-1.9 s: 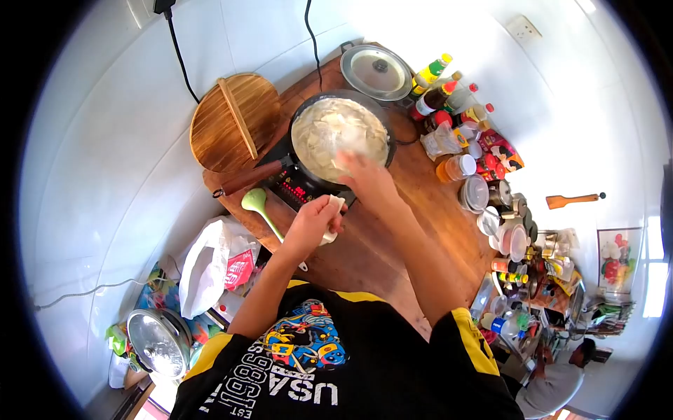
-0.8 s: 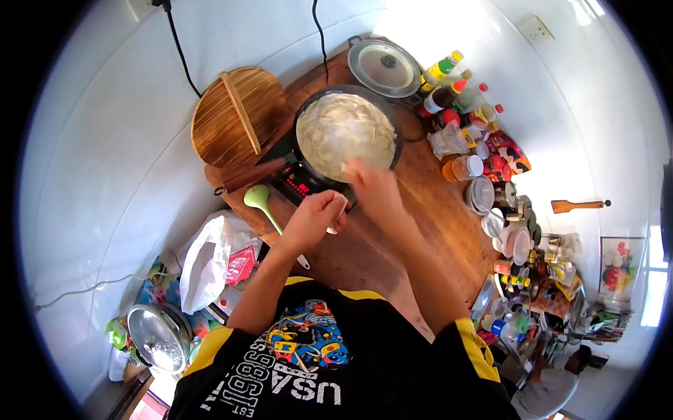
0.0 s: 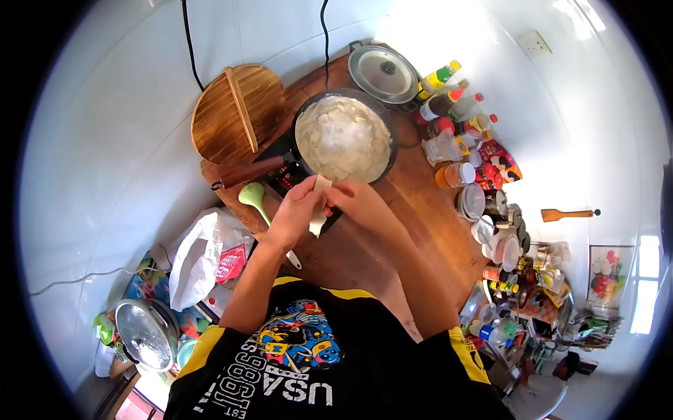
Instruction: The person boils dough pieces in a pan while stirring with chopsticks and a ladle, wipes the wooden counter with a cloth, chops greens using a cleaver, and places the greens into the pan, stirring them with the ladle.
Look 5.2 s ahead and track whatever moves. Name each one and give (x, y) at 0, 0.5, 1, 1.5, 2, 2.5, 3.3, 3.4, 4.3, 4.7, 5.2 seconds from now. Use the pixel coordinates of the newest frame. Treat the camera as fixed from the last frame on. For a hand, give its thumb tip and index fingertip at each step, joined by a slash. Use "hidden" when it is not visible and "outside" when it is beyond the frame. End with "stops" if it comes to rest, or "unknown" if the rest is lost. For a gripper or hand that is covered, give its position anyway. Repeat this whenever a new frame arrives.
flat dough strip: (320, 205) (322, 205) (325, 203) (324, 198) (323, 198) (289, 263) (254, 338) (248, 370) (257, 396) (262, 390) (261, 391)
left hand: (324, 188)/(334, 185) (325, 192)/(335, 184) (330, 186)/(335, 196) (327, 190)/(333, 199) (328, 194)/(332, 203) (320, 199)/(330, 196) (244, 337)/(247, 329) (240, 370)/(240, 360) (265, 400)/(267, 395) (272, 395)/(277, 390) (275, 398)/(279, 392)
right hand: (329, 192)/(324, 195) (347, 159)/(353, 157) (338, 168)/(345, 172) (328, 175)/(328, 183) (328, 184)/(323, 191) (323, 188)/(322, 200) (271, 349)/(269, 337) (256, 367)/(255, 360) (189, 338)/(181, 335) stops

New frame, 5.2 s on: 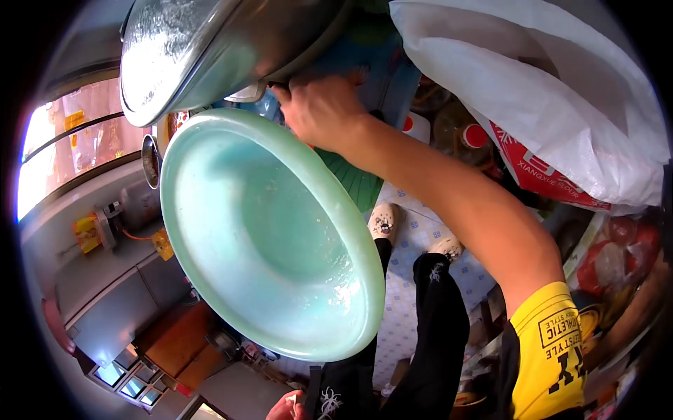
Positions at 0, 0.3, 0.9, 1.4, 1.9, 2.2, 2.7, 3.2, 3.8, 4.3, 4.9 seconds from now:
flat dough strip: (294, 404) (265, 371) (248, 360) (253, 372) hidden hidden hidden hidden hidden hidden hidden
left hand: (287, 396)/(301, 386) (262, 360)/(277, 369) (253, 335)/(256, 347) (236, 364)/(252, 361) unknown
right hand: (288, 114)/(276, 88) (293, 108)/(282, 91) (278, 127)/(251, 109) (396, 253)/(396, 227) unknown

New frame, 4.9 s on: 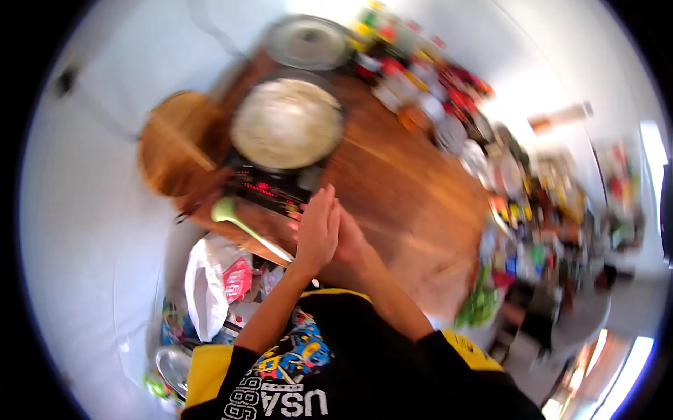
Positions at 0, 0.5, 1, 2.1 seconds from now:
pair of wooden chopsticks: (443, 267) (443, 267) (424, 259) (360, 130)
left hand: (329, 210)/(325, 188) (384, 285)/(380, 280) (435, 270)/(436, 258) (303, 274)/(308, 278)
right hand: (332, 204)/(310, 209) (454, 256)/(455, 266) (442, 261)/(442, 263) (303, 115)/(298, 116)

